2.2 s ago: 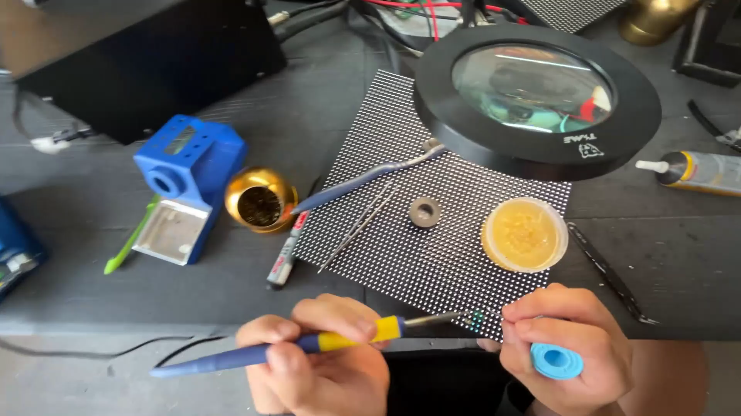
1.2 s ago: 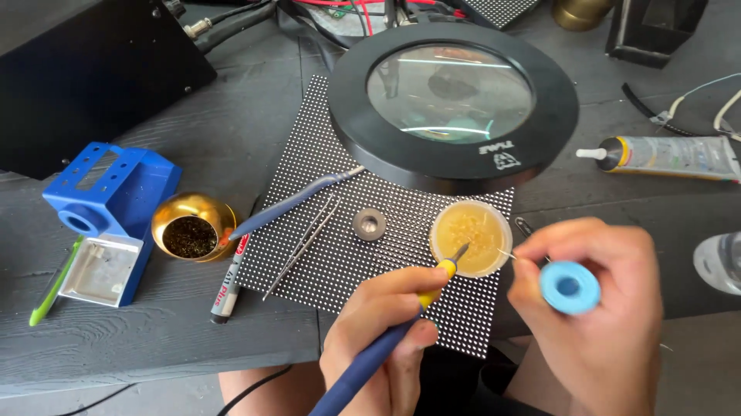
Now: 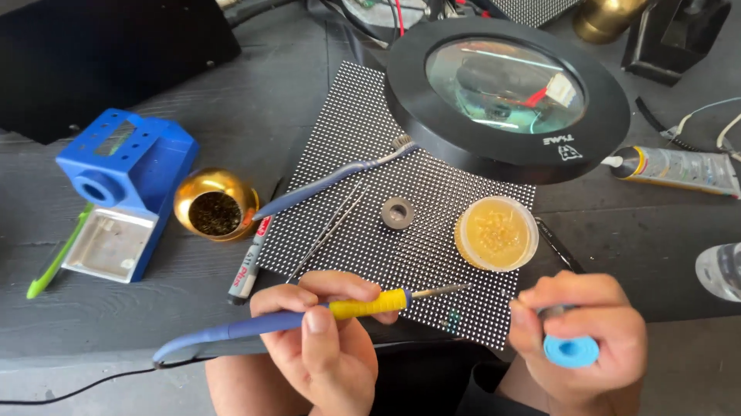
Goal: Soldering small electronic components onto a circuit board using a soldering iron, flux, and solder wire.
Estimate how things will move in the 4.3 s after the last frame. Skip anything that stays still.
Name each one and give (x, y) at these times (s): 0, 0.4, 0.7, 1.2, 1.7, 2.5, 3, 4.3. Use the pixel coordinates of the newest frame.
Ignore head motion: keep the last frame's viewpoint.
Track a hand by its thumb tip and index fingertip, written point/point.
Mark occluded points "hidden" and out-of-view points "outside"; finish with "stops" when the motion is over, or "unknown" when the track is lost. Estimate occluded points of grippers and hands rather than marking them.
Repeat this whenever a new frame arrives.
blue and yellow soldering iron: (324, 312) (360, 306) (364, 301) stops
light blue solder wire spool: (568, 342) (560, 341) (559, 341) (556, 342) stops
left hand: (313, 311)/(306, 301) (352, 302)/(344, 294) (358, 300)/(349, 291) (355, 298)/(350, 291) (356, 297)/(350, 289) (358, 291)/(351, 288) stops
right hand: (518, 307)/(563, 327) (510, 315)/(550, 332) (507, 316)/(546, 333) (505, 319)/(544, 333) (504, 323)/(544, 338) (502, 322)/(541, 337) stops

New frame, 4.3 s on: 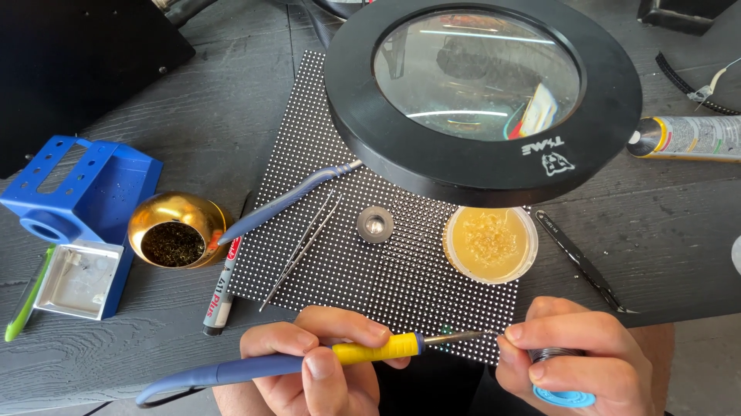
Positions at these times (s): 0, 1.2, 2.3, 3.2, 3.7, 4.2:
blue and yellow soldering iron: (328, 355) (329, 357) (329, 357) outside outside (327, 364)
light blue solder wire spool: (562, 381) (563, 380) (563, 380) (634, 321) (616, 334) (593, 372)
left hand: (314, 349)/(311, 339) (318, 349)/(313, 341) (319, 351)/(315, 340) outside/(24, 411) outside (316, 369)/(317, 353)
right hand: (501, 348)/(544, 372) (504, 347)/(544, 370) (508, 344)/(544, 370) (604, 273)/(605, 298) (552, 281)/(598, 304) (523, 328)/(580, 357)

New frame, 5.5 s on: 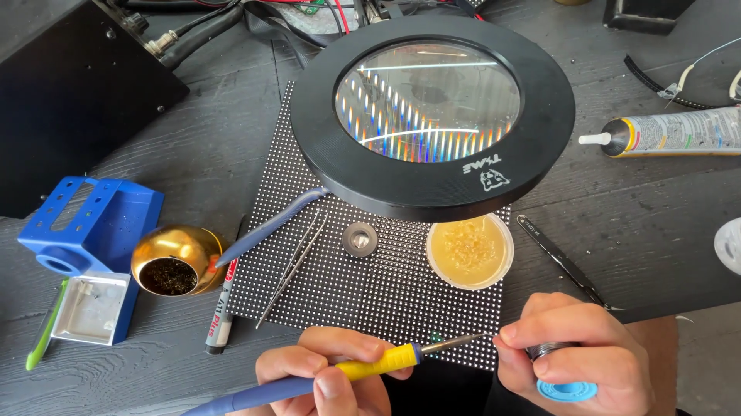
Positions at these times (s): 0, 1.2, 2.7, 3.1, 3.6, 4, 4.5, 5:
blue and yellow soldering iron: (330, 374) (338, 381) (342, 378) (343, 378) (335, 379) (318, 409) outside outside
light blue solder wire spool: (562, 377) (569, 365) (571, 368) (569, 367) (636, 344) (666, 222) (606, 224) (606, 224)
black curved tweezers: (560, 260) (560, 260) (560, 260) (560, 260) (560, 260) (560, 260) (560, 260) (591, 241)
left hand: (319, 375)/(321, 362) (329, 379)/(326, 368) (335, 379)/(328, 366) (336, 376)/(328, 364) (326, 383)/(320, 367) (307, 413)/(303, 392) outside outside
right hand: (501, 348)/(547, 368) (509, 345)/(558, 364) (514, 344)/(561, 366) (512, 344)/(558, 365) (583, 310)/(636, 321) (627, 235)/(656, 204) (566, 300)/(594, 279) (588, 258)/(606, 258)

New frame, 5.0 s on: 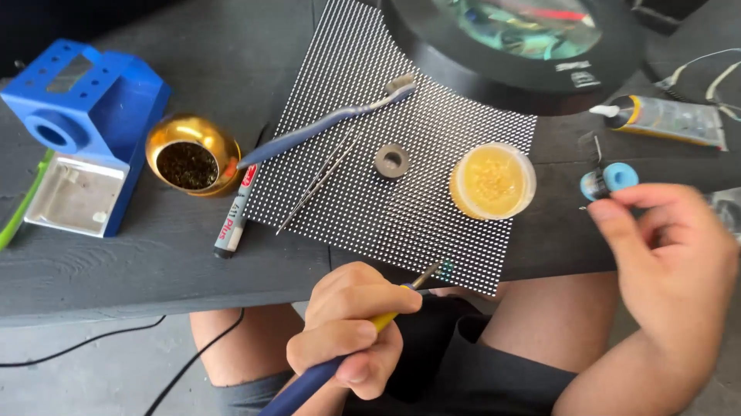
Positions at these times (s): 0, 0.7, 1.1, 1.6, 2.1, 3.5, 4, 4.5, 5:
blue and yellow soldering iron: (359, 337) (352, 324) (370, 318) (405, 310) (434, 356) (432, 366) (432, 373) (429, 364) (426, 353)
black curved tweezers: (602, 188) (717, 197) (592, 270) (510, 294) (498, 292) (497, 299) stops
left hand: (342, 372)/(356, 329) (332, 357)/(342, 325) (379, 293)/(397, 305) (409, 297)/(386, 323) (411, 342)/(399, 358) (419, 335)/(411, 345) (398, 354)/(386, 372) (415, 325)/(413, 340) (401, 333)/(379, 360)
right hand: (602, 199)/(618, 200) (703, 219)/(705, 164) (568, 274)/(567, 245) (483, 271)/(483, 257) (481, 261)/(476, 256) (478, 269)/(478, 262) (478, 261)/(475, 258) stops

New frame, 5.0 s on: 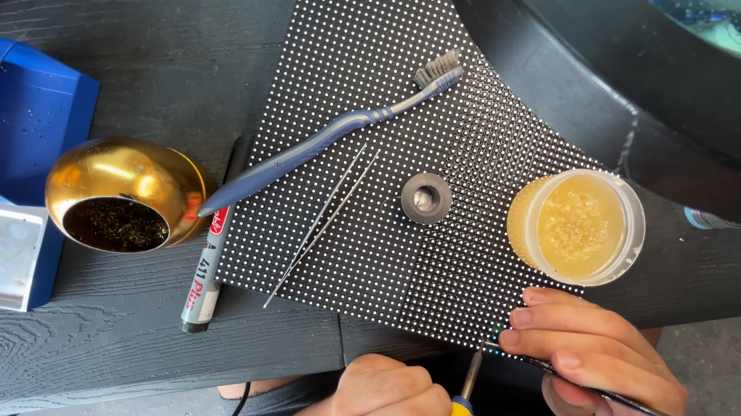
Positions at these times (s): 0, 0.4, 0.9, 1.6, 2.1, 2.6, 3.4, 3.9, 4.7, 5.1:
left hand: (428, 373)/(403, 415) (408, 365)/(411, 402) (427, 364)/outside (427, 379)/outside (542, 314)/(516, 306) (460, 357)/(447, 369) (438, 375)/outside (454, 348)/(453, 353) (421, 378)/outside (451, 402)/(432, 406)
right hand: (567, 349)/(561, 350) (564, 355)/(561, 352) (565, 355)/(560, 351) (565, 365)/(557, 352) (561, 359)/(555, 353) (562, 352)/(555, 351) (562, 353)/(555, 347) (562, 354)/(556, 349) (576, 354)/(572, 348) (572, 357)/(570, 347)

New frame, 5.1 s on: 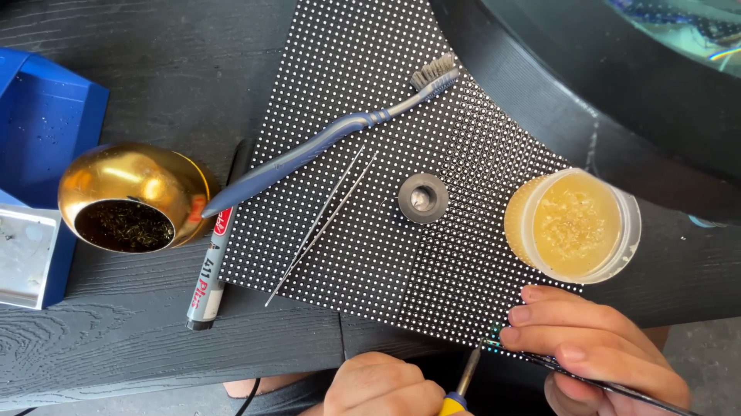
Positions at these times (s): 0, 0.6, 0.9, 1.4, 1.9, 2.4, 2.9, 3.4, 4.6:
blue and yellow soldering iron: (452, 404) (446, 402) (441, 394) (447, 407) (442, 397) stops
black curved tweezers: (588, 379) (592, 382) (594, 381) (596, 383) (594, 381) (595, 383) (577, 371) (559, 371) (559, 369)
left hand: (451, 402)/(433, 406) (450, 405)/outside (444, 402)/(460, 406) (455, 402)/outside (452, 402)/(460, 410) (449, 411)/(467, 412) (445, 414)/(465, 410) (440, 412)/(462, 409) (439, 409)/(463, 407)
right hand: (571, 358)/(568, 348) (578, 377)/(569, 351) (580, 372)/(572, 351) (581, 373)/(571, 351) (583, 378)/(572, 350) (621, 402)/(617, 373) (632, 412)/(606, 382) (579, 397)/(566, 382) (579, 390)/(562, 382)

